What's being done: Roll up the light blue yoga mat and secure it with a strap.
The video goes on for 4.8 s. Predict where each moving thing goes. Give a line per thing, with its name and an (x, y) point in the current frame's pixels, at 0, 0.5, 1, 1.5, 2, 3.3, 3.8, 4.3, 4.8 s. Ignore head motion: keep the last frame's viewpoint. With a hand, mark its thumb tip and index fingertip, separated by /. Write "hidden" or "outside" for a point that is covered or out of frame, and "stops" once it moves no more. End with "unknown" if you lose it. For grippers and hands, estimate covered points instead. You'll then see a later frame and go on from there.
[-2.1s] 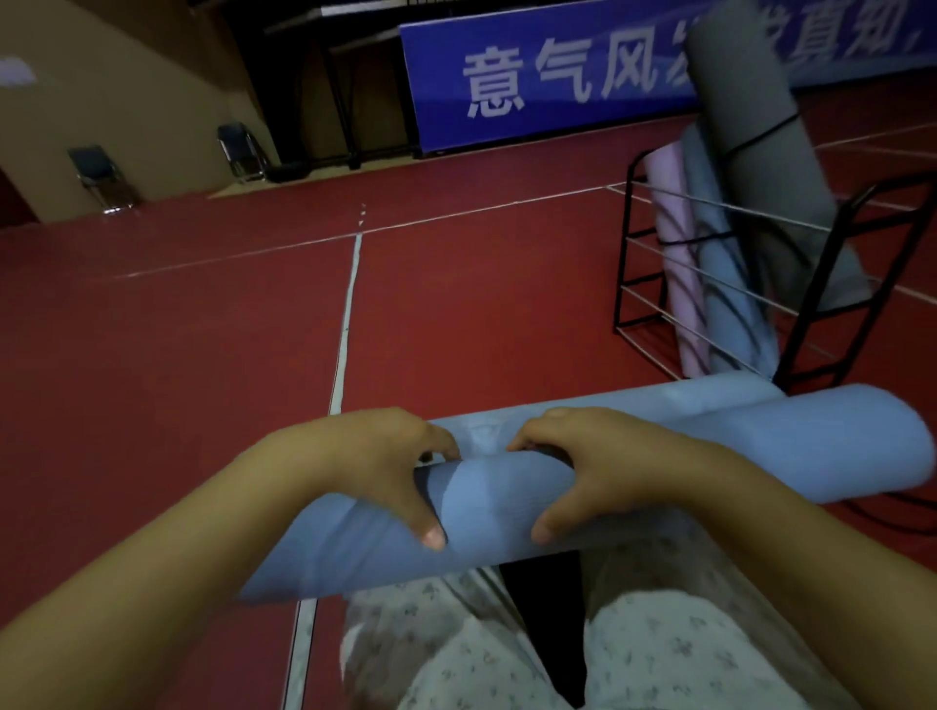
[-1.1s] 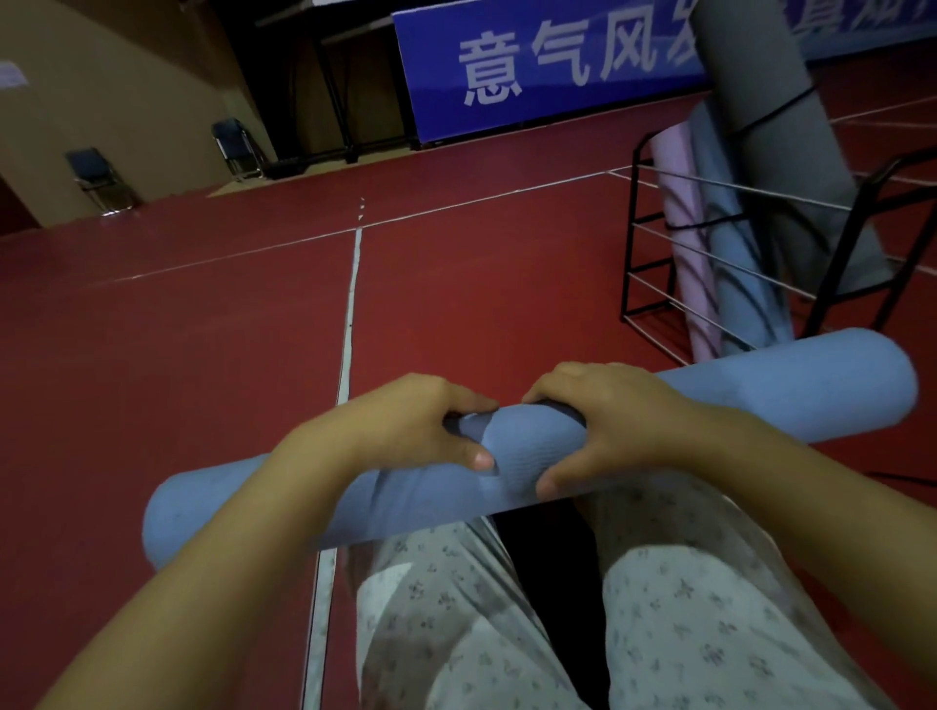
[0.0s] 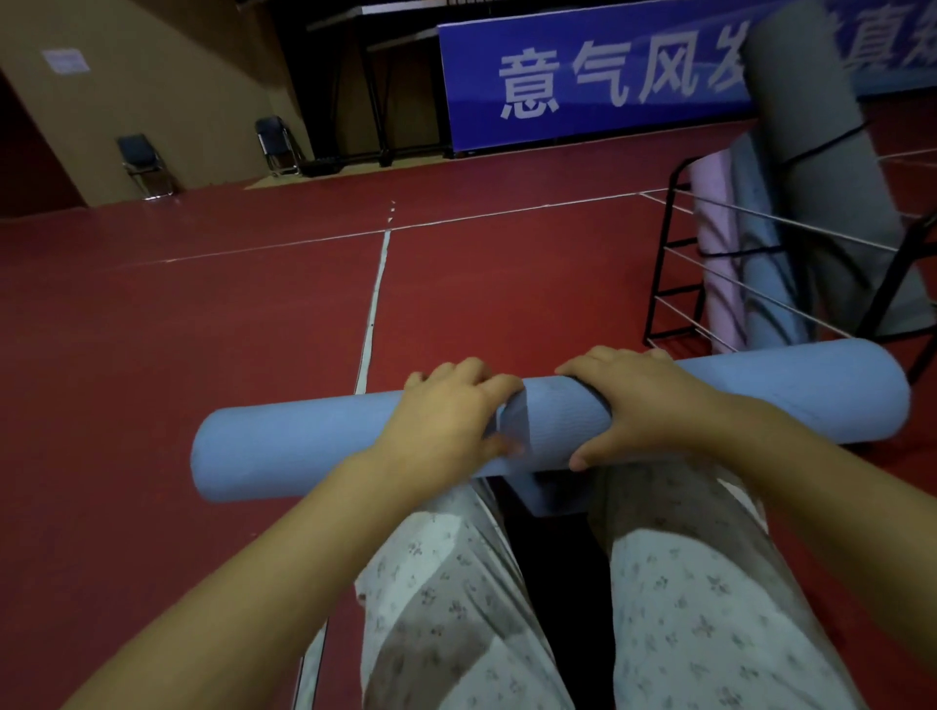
light blue yoga mat: (549, 425) (536, 404) (535, 396) (550, 434) (558, 559) (544, 476) (535, 458) (527, 434) (529, 417)
left hand: (520, 449)/(519, 370) (496, 448)/(513, 372) (473, 445)/(486, 348) (472, 486)/(483, 403) (471, 641)/(504, 534) (504, 509)/(512, 439) (514, 511)/(526, 413) (513, 456)/(524, 396) (506, 422)/(506, 363)
right hand: (566, 469)/(550, 381) (588, 462)/(563, 347) (586, 430)/(560, 348) (617, 481)/(582, 379) (625, 636)/(561, 483) (566, 522)/(532, 415) (569, 493)/(534, 402) (565, 432)/(545, 382) (562, 431)/(542, 372)

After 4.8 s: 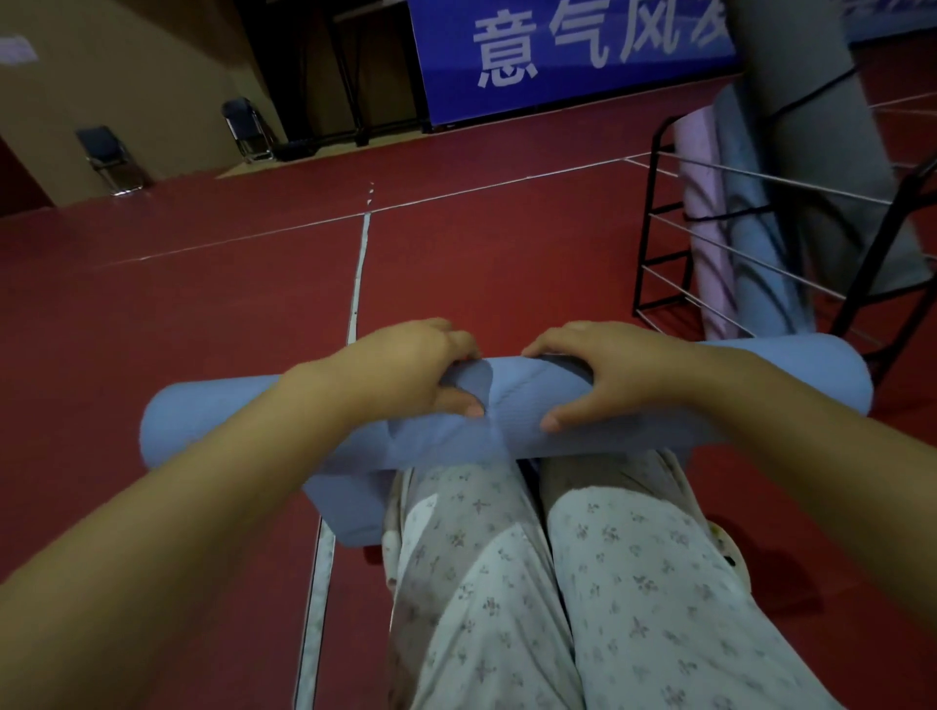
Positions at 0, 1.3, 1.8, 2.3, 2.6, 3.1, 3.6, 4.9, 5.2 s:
light blue yoga mat: (505, 410) (502, 386) (515, 512) (524, 555) (525, 538) (493, 501) (502, 474) (481, 408) (482, 398)
left hand: (479, 418)/(478, 352) (446, 441)/(443, 348) (392, 578)/(426, 417) (395, 642)/(437, 530) (393, 591)/(453, 512) (450, 551)/(483, 431) (444, 486)/(480, 412) (463, 408)/(467, 353) (441, 479)/(448, 353)
right hand: (539, 424)/(517, 359) (565, 427)/(535, 346) (632, 569)/(556, 447) (573, 592)/(499, 470) (522, 570)/(494, 466) (497, 470)/(480, 437) (517, 449)/(511, 400) (521, 353)/(529, 342) (513, 362)/(521, 324)

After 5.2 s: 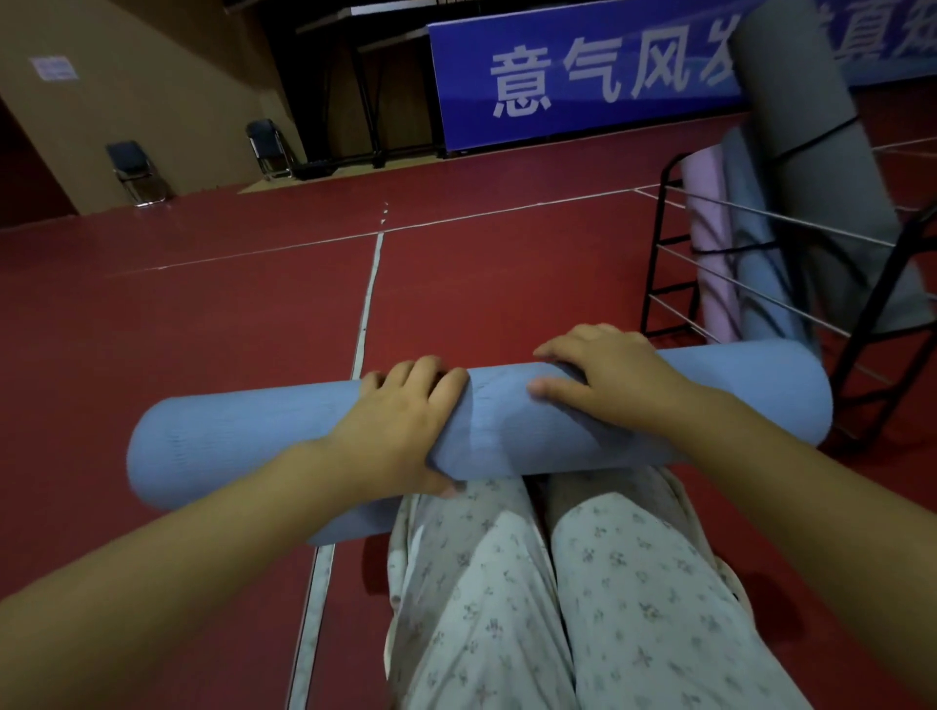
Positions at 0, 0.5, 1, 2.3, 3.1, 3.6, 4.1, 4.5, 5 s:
light blue yoga mat: (490, 422) (487, 413) (517, 544) (486, 459) (486, 416) (475, 404) (501, 569) (496, 533) (469, 499)
left hand: (448, 499)/(459, 376) (454, 463)/(464, 365) (446, 649)/(475, 502) (489, 533)/(481, 421) (454, 486)/(479, 361) (467, 461)/(478, 335) (464, 665)/(493, 511) (445, 558)/(485, 487) (462, 584)/(464, 447)
right hand: (522, 388)/(531, 351) (553, 455)/(526, 340) (593, 634)/(542, 462) (511, 442)/(502, 402) (504, 420)/(504, 361) (543, 453)/(505, 327) (570, 632)/(510, 498) (517, 599)/(493, 482) (498, 491)/(487, 426)

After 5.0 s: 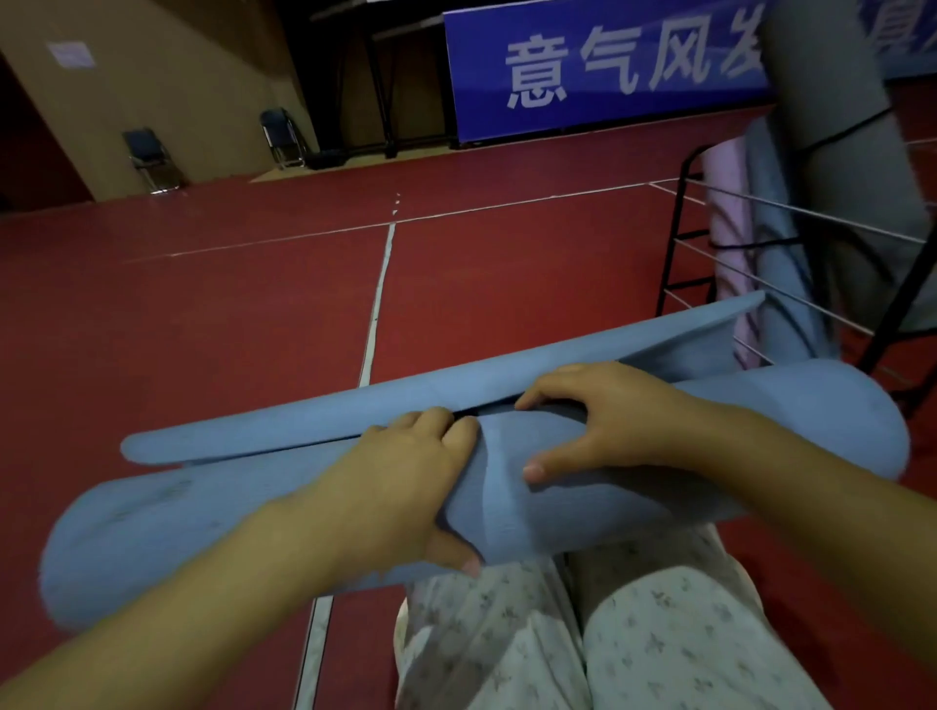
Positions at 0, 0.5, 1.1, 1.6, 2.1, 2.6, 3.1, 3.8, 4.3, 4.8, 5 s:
light blue yoga mat: (490, 483) (497, 438) (480, 418) (482, 397) (480, 410) (450, 444) (480, 271) (571, 331) (568, 359) (598, 365) (647, 313)
left hand: (483, 566)/(485, 433) (460, 450)/(480, 393) (468, 483)/(457, 371) (465, 437)/(458, 353) (487, 461)/(468, 356) (441, 495)/(403, 433) (455, 370)/(437, 281) (563, 235)/(572, 221) (565, 243)/(549, 178) (612, 270)/(600, 260) (649, 232)/(637, 222)
right hand: (522, 476)/(508, 412) (498, 497)/(499, 398) (494, 427)/(497, 359) (542, 446)/(505, 322) (563, 458)/(509, 325) (534, 396)/(555, 400) (466, 321)/(512, 279) (588, 237)/(575, 227) (589, 267)/(602, 238) (643, 282)/(649, 295) (691, 231)/(705, 240)

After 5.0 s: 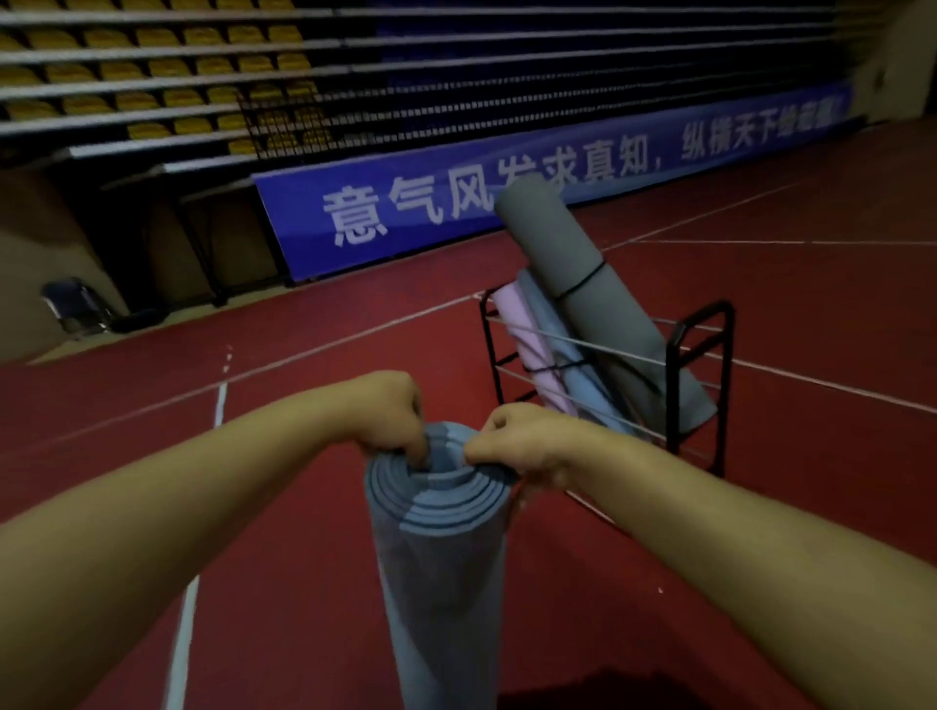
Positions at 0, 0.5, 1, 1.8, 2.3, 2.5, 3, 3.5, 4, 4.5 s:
light blue yoga mat: (442, 571) (597, 473) (654, 512) (561, 464) (501, 504) (504, 498) (523, 484) (506, 482) (490, 474) (492, 439)
black elastic loop strap: (797, 613) (797, 613) (797, 613) (586, 401) (515, 440) (505, 417) (516, 436) (514, 555) (516, 573) (506, 525)
left hand: (422, 468)/(411, 451) (634, 462)/(622, 436) (676, 549)/(675, 510) (547, 439)/(521, 422) (481, 426)/(473, 378) (445, 399)/(456, 392) (486, 445)/(476, 459) (479, 565)/(500, 521) (454, 382)/(433, 377) (457, 357)/(466, 367)
right hand: (463, 460)/(477, 470) (639, 489)/(633, 462) (790, 634)/(786, 622) (586, 427)/(597, 415) (490, 421)/(475, 386) (495, 409)/(485, 384) (514, 377)/(516, 362) (496, 372)/(505, 360) (551, 499)/(557, 507) (515, 345)/(499, 356)

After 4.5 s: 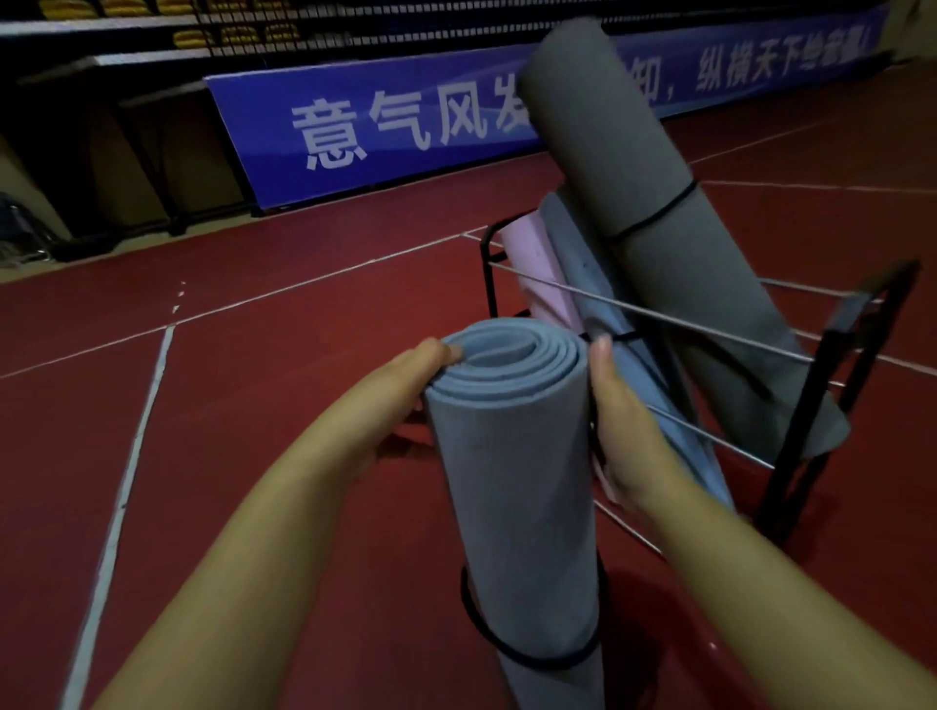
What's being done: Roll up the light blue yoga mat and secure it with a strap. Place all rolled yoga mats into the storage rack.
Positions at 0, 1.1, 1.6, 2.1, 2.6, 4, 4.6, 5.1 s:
light blue yoga mat: (524, 520) (510, 97) (485, 183) (468, 215) (476, 258) (390, 151) (324, 152) (352, 260)
black elastic loop strap: (536, 644) outside (495, 124) (487, 175) hidden (371, 115) (311, 121) (370, 228)
gray rolled yoga mat: (674, 242) (674, 242) (630, 258) (629, 280) (632, 282) outside (452, 219) (461, 382)
left hand: (458, 353)/(475, 370) (449, 42)/(430, 63) (467, 164)/(448, 178) (446, 202)/(433, 209) (456, 244)/(442, 256) (378, 115)/(354, 131) (296, 128)/(281, 140) (331, 251)/(313, 259)
right hand: (581, 337)/(534, 346) outside outside (556, 38)/(572, 26) (536, 34)/(555, 49) outside outside (412, 252)/(427, 238)

